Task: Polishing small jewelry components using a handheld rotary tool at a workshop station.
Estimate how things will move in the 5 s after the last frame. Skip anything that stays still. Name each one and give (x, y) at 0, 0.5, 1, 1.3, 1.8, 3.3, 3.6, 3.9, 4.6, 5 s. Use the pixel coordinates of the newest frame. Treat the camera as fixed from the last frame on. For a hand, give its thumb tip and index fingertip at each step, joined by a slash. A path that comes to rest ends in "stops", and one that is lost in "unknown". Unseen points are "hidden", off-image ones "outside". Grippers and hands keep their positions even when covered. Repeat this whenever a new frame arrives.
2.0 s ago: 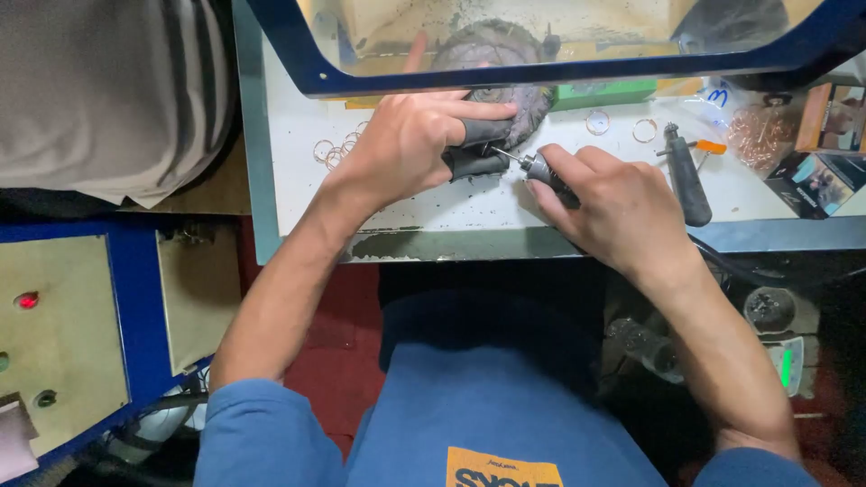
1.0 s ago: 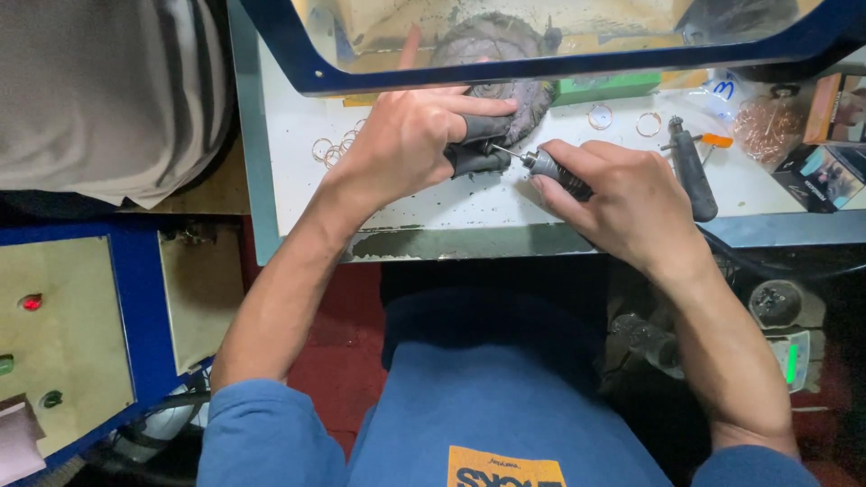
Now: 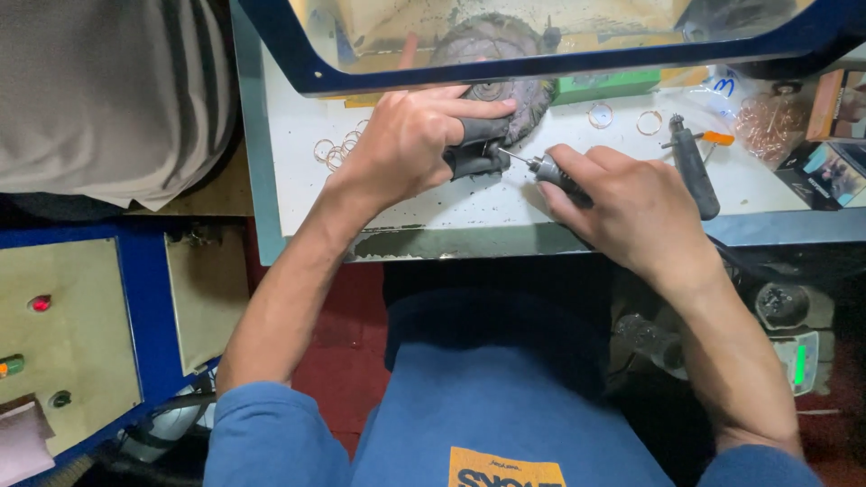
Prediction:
handheld rotary tool: (562, 181) (553, 179) (553, 181) (559, 182) (552, 179) (555, 178) (553, 181) (553, 181) (601, 177) (660, 142)
left hand: (434, 145)/(425, 171) (433, 146)/(422, 171) (431, 145)/(421, 170) (436, 141)/(428, 175) (431, 144)/(424, 176) (439, 145)/(428, 171) (433, 147)/(422, 165) (433, 146)/(422, 167) (447, 131)/(465, 180) (414, 172)/(345, 207)
right hand: (544, 191)/(564, 166) (537, 190)/(562, 167) (539, 190)/(559, 167) (547, 192)/(568, 166) (537, 190)/(563, 169) (536, 188)/(556, 162) (535, 192)/(555, 166) (536, 192)/(556, 164) (585, 180)/(603, 148) (631, 154)/(669, 111)

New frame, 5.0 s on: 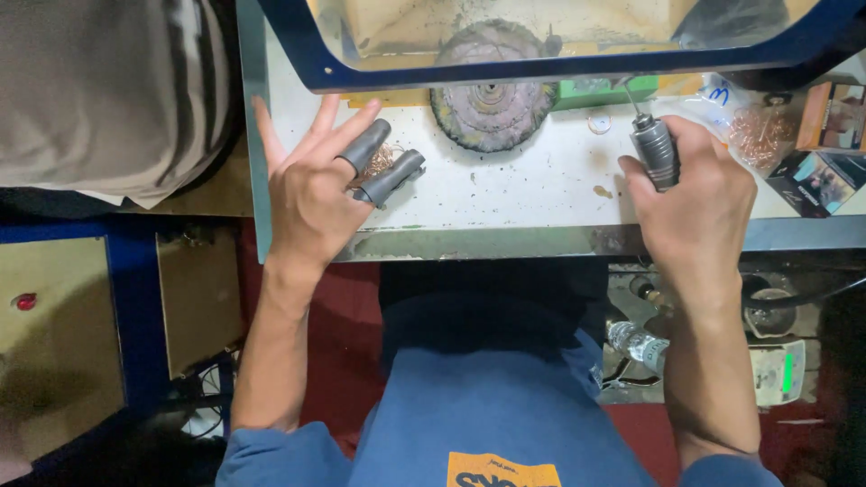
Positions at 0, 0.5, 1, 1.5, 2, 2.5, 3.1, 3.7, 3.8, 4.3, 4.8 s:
handheld rotary tool: (656, 152) (617, 122) (589, 153) (533, 119) (527, 130) (594, 150) (612, 139) (610, 140) (610, 140) (573, 199) (548, 184)
small rose-gold ring: (599, 122) hidden hidden hidden hidden hidden hidden hidden hidden hidden (490, 154)
left hand: (417, 175)/(347, 208) (361, 183)/(331, 228) (421, 209)/(379, 171) (459, 186)/(455, 200) (458, 169)/(466, 172) (459, 164)/(462, 184) (452, 162)/(455, 187) (458, 165)/(457, 184) (456, 165)/(453, 185) (442, 147)/(439, 179) (444, 145)/(447, 173)
right hand: (628, 162)/(665, 122) (617, 127)/(624, 107) (566, 157)/(590, 131) (500, 133)/(518, 130) (505, 147)/(516, 132) (573, 149)/(593, 120) (600, 141)/(627, 116) (599, 145)/(626, 119) (599, 147)/(627, 118) (551, 202)/(574, 185) (527, 194)/(558, 170)

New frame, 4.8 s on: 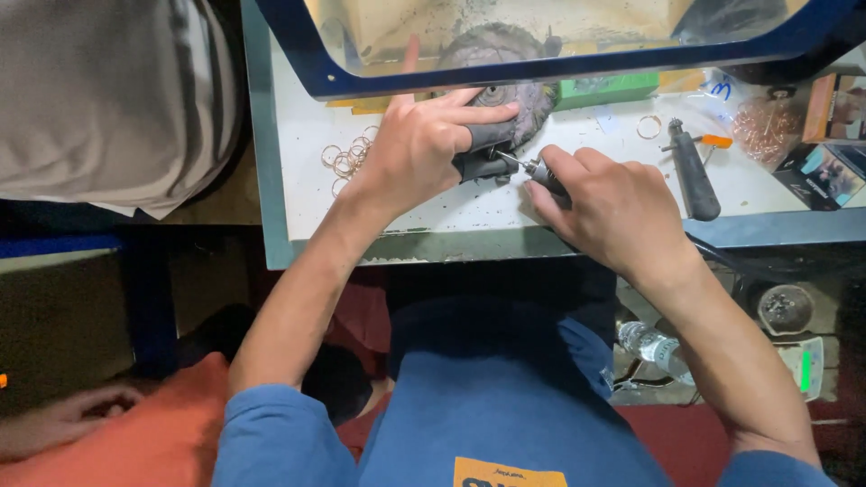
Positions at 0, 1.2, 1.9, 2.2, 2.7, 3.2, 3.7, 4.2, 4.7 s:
left hand: (446, 145)/(449, 174) (441, 147)/(445, 175) (440, 148)/(437, 175) (438, 150)/(432, 176) (434, 146)/(431, 174) (437, 149)/(433, 173) (438, 148)/(438, 176) (438, 148)/(435, 175) (436, 149)/(429, 172)

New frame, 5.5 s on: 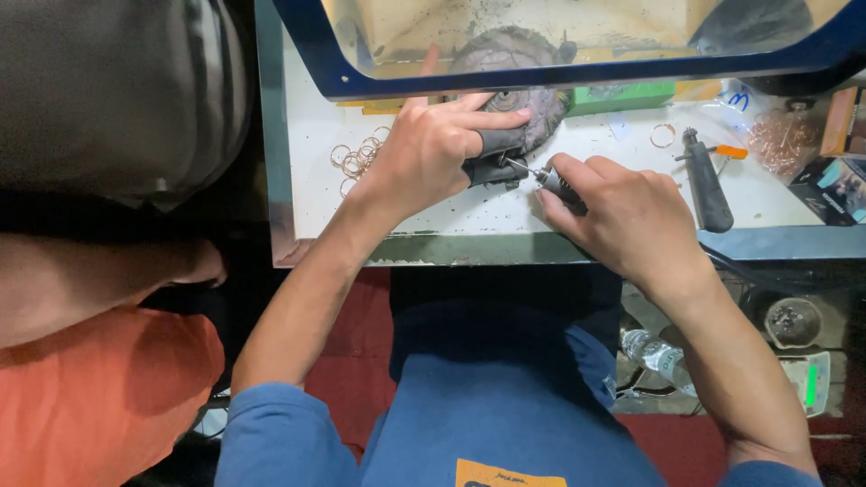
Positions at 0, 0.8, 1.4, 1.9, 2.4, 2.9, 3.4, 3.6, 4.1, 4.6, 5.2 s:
handheld rotary tool: (562, 189) (562, 188) (563, 190) (562, 189) (563, 191) (590, 197) (649, 197) (679, 188) (670, 141) (661, 127) (636, 140)
left hand: (453, 153)/(464, 176) (450, 153)/(452, 177) (447, 152)/(452, 177) (450, 153)/(453, 175) (448, 154)/(443, 176) (451, 150)/(444, 173) (455, 144)/(455, 198) (432, 158)/(448, 203) (388, 166)/(328, 210) (372, 188)/(322, 227) (406, 218)/(366, 193)
right hand: (542, 201)/(569, 177) (542, 199)/(575, 179) (544, 203)/(563, 173) (544, 204)/(562, 170) (545, 204)/(562, 171) (573, 200)/(587, 168) (620, 195)/(647, 164) (650, 193)/(683, 148) (654, 153)/(688, 115) (660, 154)/(682, 113) (671, 160)/(665, 152)

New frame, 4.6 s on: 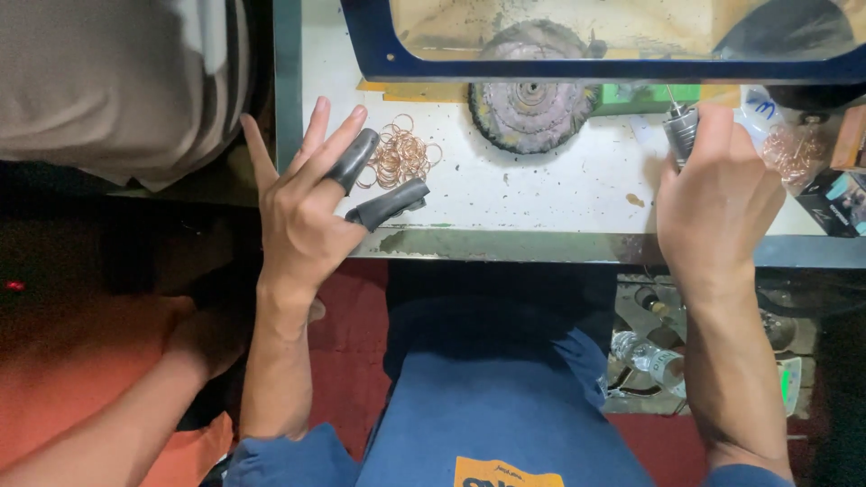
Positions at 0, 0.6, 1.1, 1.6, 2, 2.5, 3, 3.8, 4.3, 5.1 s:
handheld rotary tool: (682, 135) (657, 147) (584, 157) (569, 126) (572, 138) (660, 156) (648, 149) (654, 151) (662, 148) (585, 189)
small rose-gold ring: hidden hidden (552, 175) hidden hidden hidden hidden hidden hidden (526, 160)
left hand: (397, 180)/(343, 217) (436, 212)/(395, 184) (500, 223)/(455, 231) (493, 181)/(505, 185) (512, 185)/(509, 179) (487, 171)/(494, 196) (494, 174)/(489, 193) (481, 161)/(483, 186) (481, 162)/(483, 189) (481, 141)/(489, 177)
right hand: (677, 161)/(705, 123) (690, 168)/(686, 160) (571, 183)/(582, 173) (549, 143)/(556, 125) (548, 156)/(564, 137) (647, 152)/(671, 121) (636, 155)/(669, 118) (643, 156)/(676, 119) (653, 152)/(681, 109) (567, 200)/(588, 168)

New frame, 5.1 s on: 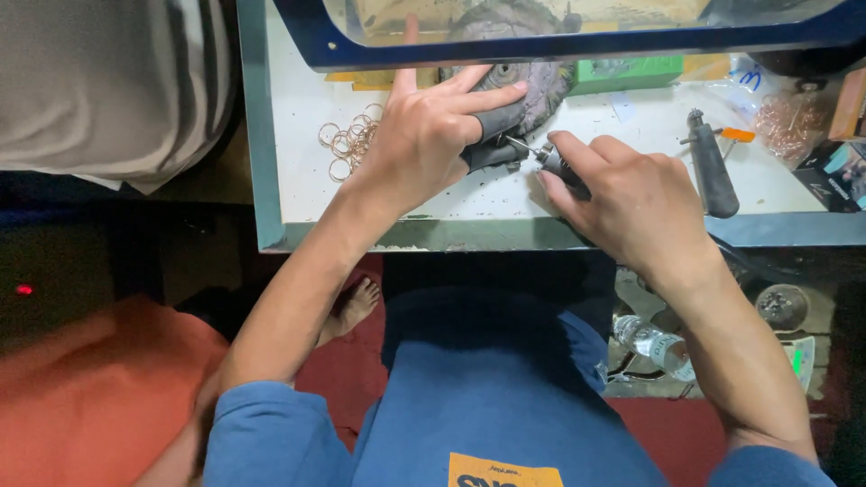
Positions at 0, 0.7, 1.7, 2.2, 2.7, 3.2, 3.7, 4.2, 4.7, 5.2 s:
handheld rotary tool: (563, 169) (565, 168) (568, 169) (570, 166) (570, 166) (584, 173) (566, 170) (566, 168) (572, 172) (560, 164)
left hand: (453, 124)/(462, 161) (444, 128)/(454, 165) (450, 124)/(465, 161) (452, 127)/(456, 163) (449, 129)/(459, 161) (446, 139)/(434, 163) (439, 131)/(436, 161) (445, 121)/(450, 167) stops

